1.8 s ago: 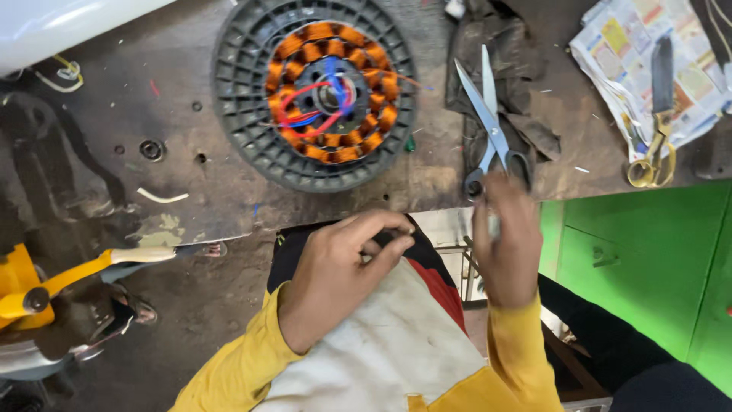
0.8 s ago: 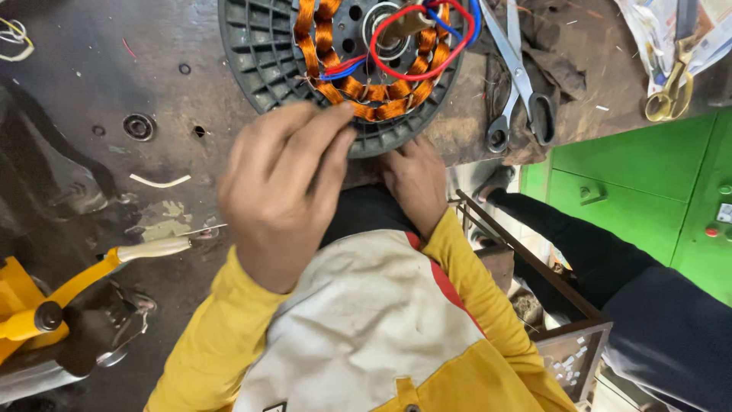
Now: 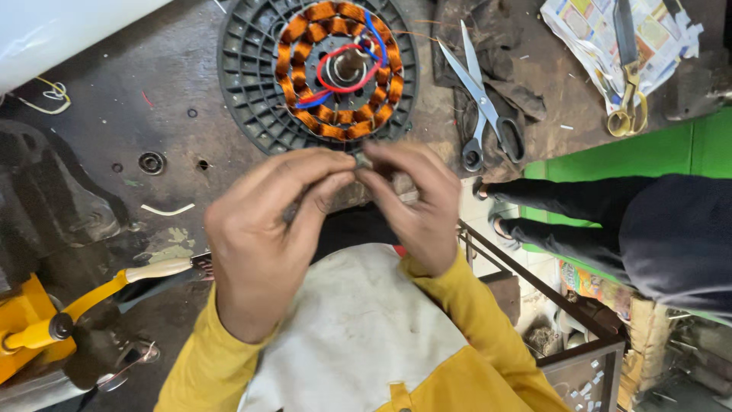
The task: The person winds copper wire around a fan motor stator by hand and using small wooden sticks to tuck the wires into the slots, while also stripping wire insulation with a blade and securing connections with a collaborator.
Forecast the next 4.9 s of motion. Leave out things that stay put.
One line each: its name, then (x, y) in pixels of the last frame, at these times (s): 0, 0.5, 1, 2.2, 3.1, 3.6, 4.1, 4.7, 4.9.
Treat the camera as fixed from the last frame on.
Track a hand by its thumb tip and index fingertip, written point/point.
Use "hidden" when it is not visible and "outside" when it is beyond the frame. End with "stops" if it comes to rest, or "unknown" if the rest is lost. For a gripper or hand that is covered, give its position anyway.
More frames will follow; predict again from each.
thin white insulation sleeve: (361, 162) (412, 159) (490, 164) (469, 161) (375, 155) (331, 134) (312, 133) (309, 131) hidden
left hand: (338, 180)/(338, 165) (372, 163)/(371, 146) (420, 149)/(416, 133) (420, 146)/(413, 111) (310, 160)/(291, 122) (294, 152)/(300, 115) (292, 155)/(292, 138) (284, 148)/(284, 118) (289, 149)/(283, 123)
right hand: (370, 181)/(373, 157) (412, 165)/(408, 152) (484, 168)/(486, 153) (460, 166)/(464, 157) (365, 163)/(371, 144) (330, 146)/(337, 125) (323, 143)/(318, 126) (319, 137)/(316, 124) (316, 140)/(304, 124)

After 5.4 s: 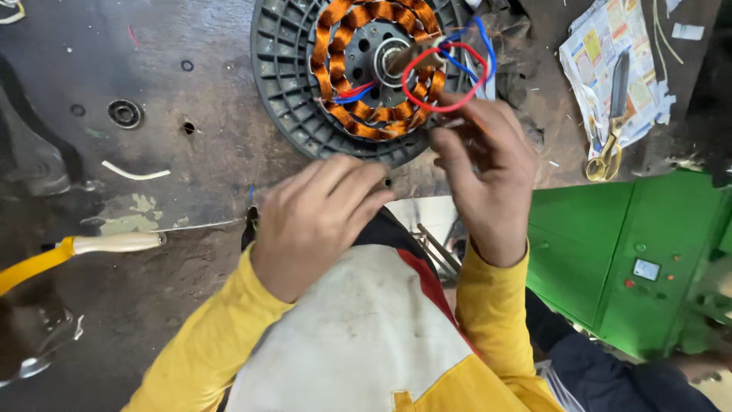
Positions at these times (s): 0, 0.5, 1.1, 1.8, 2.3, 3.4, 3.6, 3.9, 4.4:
black-handled steel scissors: (485, 82) (485, 82) (485, 82) (489, 211) (495, 174) (505, 101) stops
thin white insulation sleeve: hidden hidden (516, 145) (539, 140) (529, 133) (454, 146) (477, 143) (461, 154) (466, 155)
left hand: (386, 190)/(378, 163) (455, 151)/(453, 129) (505, 153)/(512, 135) (522, 149)/(531, 131) (513, 145)/(521, 125) (440, 151)/(446, 129) (430, 147)/(436, 119) (427, 146)/(430, 123) (431, 156)/(431, 121)
right hand: (435, 135)/(446, 105) (479, 135)/(485, 112) (484, 181)/(520, 133) (459, 245)/(508, 169) (457, 202)/(509, 158) (452, 156)/(460, 138) (454, 151)/(471, 131) (439, 159)/(458, 138) (480, 167)/(488, 164)

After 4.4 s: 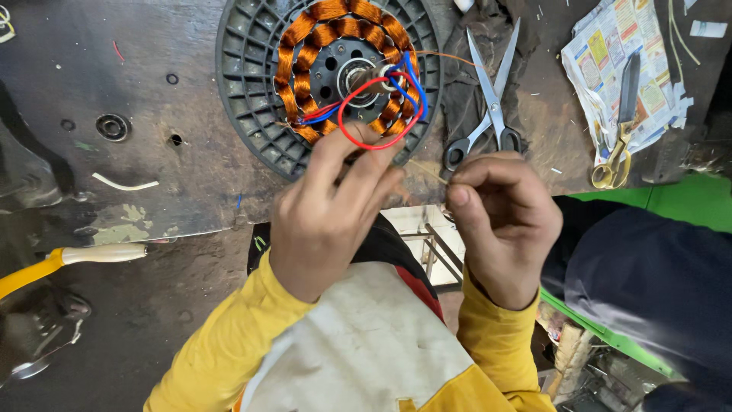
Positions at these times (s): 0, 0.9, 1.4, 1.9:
thin white insulation sleeve: (432, 175) (366, 157) (329, 147) (329, 147)
left hand: (397, 175)/(392, 140) (397, 166)/(392, 143) (353, 201)/(334, 182) (357, 187)/(336, 180)
right hand: (452, 186)/(461, 182) (447, 161)/(452, 162) (433, 170)/(436, 153) (380, 169)/(395, 154)

